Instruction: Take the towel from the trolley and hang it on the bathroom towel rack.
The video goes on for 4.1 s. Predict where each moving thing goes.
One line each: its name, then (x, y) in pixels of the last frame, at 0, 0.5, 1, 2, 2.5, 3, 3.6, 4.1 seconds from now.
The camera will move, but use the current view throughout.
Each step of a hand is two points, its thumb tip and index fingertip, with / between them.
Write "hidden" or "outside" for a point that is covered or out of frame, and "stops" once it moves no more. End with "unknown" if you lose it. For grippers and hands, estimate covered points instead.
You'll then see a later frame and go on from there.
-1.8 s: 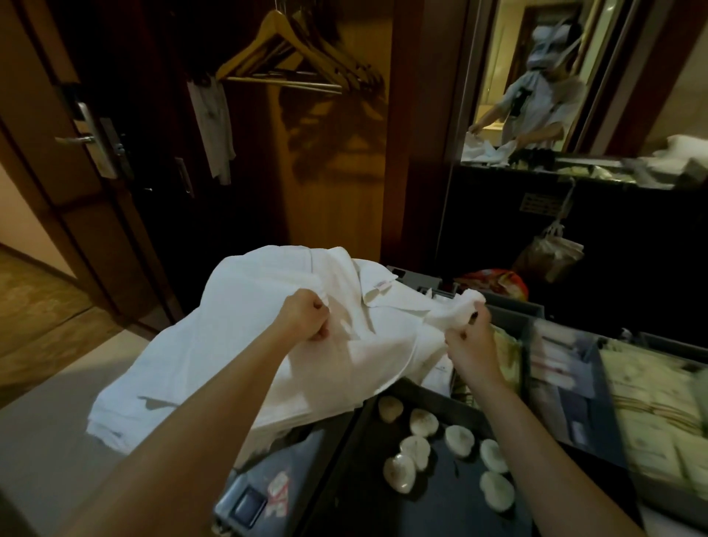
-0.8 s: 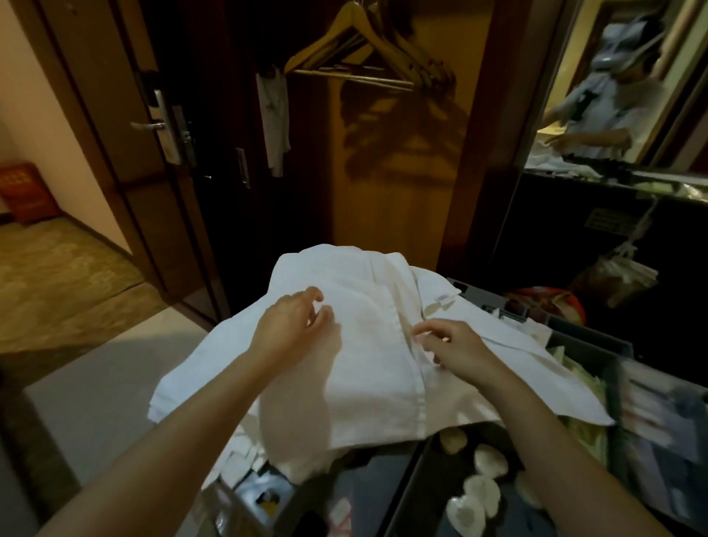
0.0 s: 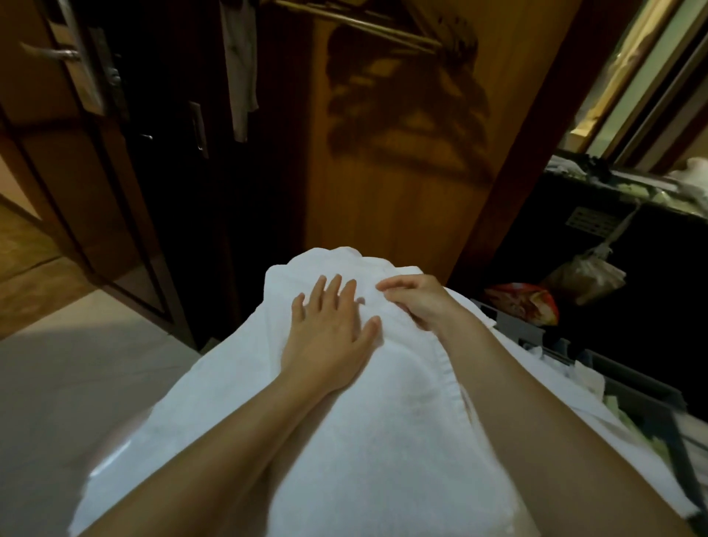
white towel with red flower logo: (387, 399) (384, 399) (388, 390) (445, 421) (463, 421) (511, 431) (484, 387) (367, 449)
left hand: (374, 312)/(352, 274) (375, 316)/(353, 280) (378, 317)/(357, 286) (447, 355)/(430, 325) (475, 368)/(450, 386) (538, 319)/(545, 346) (445, 223)/(445, 226) (320, 297)/(333, 306)
right hand: (385, 295)/(374, 288) (399, 269)/(380, 257) (383, 252)/(375, 246) (502, 385)/(509, 351) (566, 371)/(555, 373) (563, 336)/(559, 362) (552, 367)/(578, 400) (360, 406)/(343, 398)

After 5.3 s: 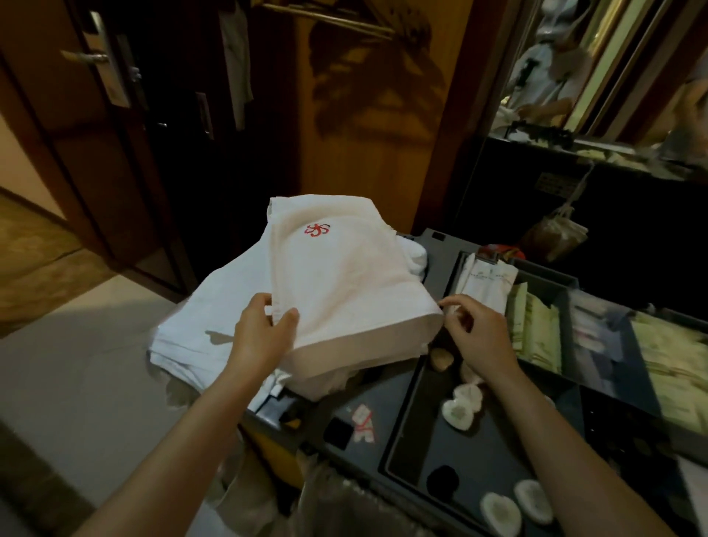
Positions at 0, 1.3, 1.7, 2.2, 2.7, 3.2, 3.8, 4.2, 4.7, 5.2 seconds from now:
white towel with red flower logo: (343, 277) (348, 292) (348, 288) (352, 288) (336, 279) (324, 266) (326, 247) (325, 237) (334, 265) (336, 265)
left hand: (294, 305)/(281, 298) (285, 340)/(279, 343) (298, 345)/(290, 348) (299, 302)/(274, 285) (286, 226)/(266, 217) (270, 190)/(269, 203) (274, 166)/(277, 159) (264, 163)/(266, 157) (270, 203)/(271, 201) (280, 205)/(279, 219)
right hand: (451, 315)/(438, 303) (456, 363)/(432, 338) (445, 357)/(430, 347) (433, 314)/(419, 313) (371, 234)/(358, 222) (328, 214)/(326, 207) (334, 174)/(326, 171) (298, 170)/(304, 182) (355, 194)/(359, 198) (361, 210)/(369, 211)

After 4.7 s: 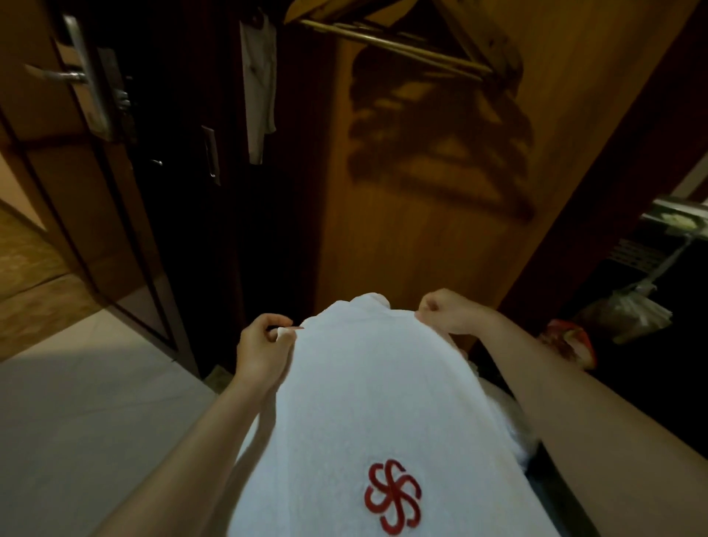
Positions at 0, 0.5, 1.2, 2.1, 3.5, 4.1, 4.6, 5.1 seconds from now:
white towel with red flower logo: (387, 448) (392, 455) (463, 448) hidden hidden hidden hidden hidden
left hand: (289, 328)/(290, 322) (306, 347)/(302, 363) (362, 220)/(367, 237) unknown
right hand: (419, 312)/(426, 321) (435, 351)/(441, 343) (547, 241)/(522, 252) unknown

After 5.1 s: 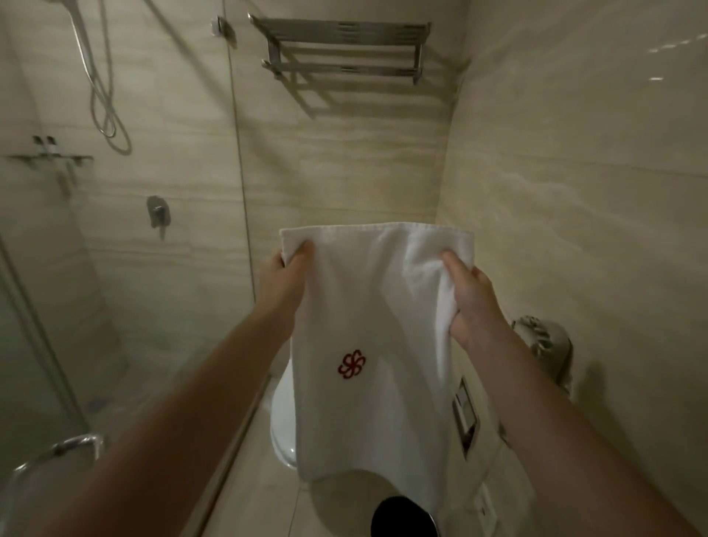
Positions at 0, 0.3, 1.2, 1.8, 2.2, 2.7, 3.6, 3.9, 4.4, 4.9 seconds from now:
white towel with red flower logo: (374, 360) (361, 300) (321, 201) (320, 152) (306, 121) (311, 107) (313, 107) (313, 110) (306, 107) (306, 107)
left hand: (309, 241)/(315, 250) (303, 207)/(307, 216) (290, 145)/(289, 149) (286, 92)/(287, 98) (274, 54)/(275, 52) (299, 58)/(294, 50) (292, 74)/(279, 60) (289, 74)/(288, 74) (282, 74)/(282, 74) (279, 55)/(282, 56)
right hand: (440, 252)/(433, 258) (417, 213)/(414, 217) (363, 155)/(365, 165) (352, 98)/(352, 100) (334, 71)/(334, 66) (316, 64)/(332, 46) (320, 54)/(330, 57) (321, 53)/(332, 57) (336, 78)/(345, 60) (343, 60)/(341, 68)

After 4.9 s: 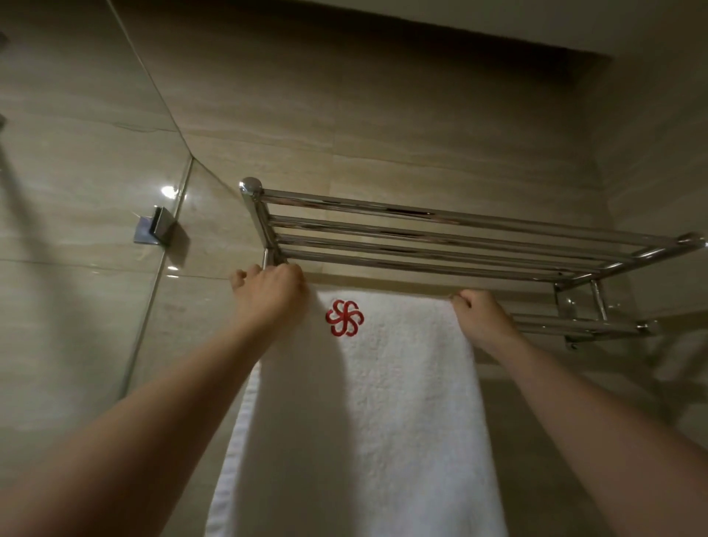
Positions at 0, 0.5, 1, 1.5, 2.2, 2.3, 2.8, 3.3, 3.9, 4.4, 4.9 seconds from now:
left hand: (297, 276)/(298, 280) (317, 297)/(298, 297) (410, 395)/(398, 366) outside unknown
right hand: (454, 297)/(445, 313) (451, 291)/(462, 293) (456, 366)/(454, 334) outside unknown

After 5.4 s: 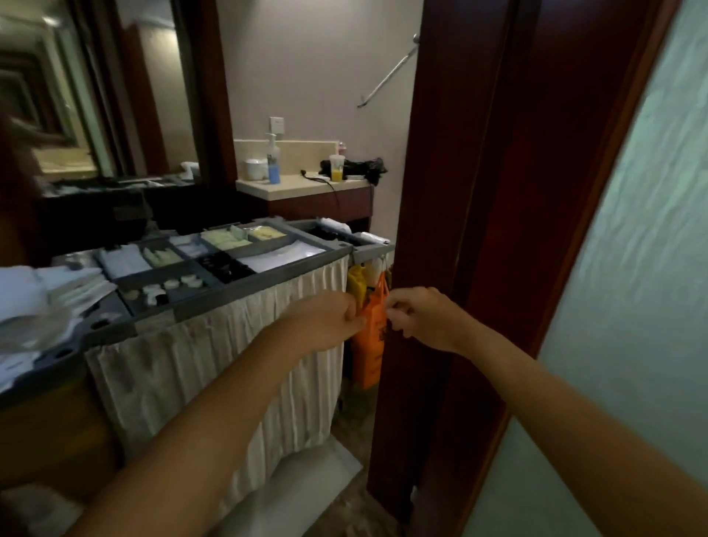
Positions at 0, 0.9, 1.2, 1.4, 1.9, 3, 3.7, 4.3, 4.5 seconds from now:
left hand: (365, 316)/(354, 323) (201, 254)/(193, 262) (132, 254)/(126, 261) (87, 266)/(82, 271) outside outside outside outside (27, 297)/outside
right hand: (384, 310)/(378, 318) (237, 248)/(232, 252) (169, 243)/(166, 250) (127, 251)/(126, 257) (44, 258)/(40, 261) (19, 282)/outside (48, 280)/(55, 276) (11, 263)/outside (10, 247)/outside

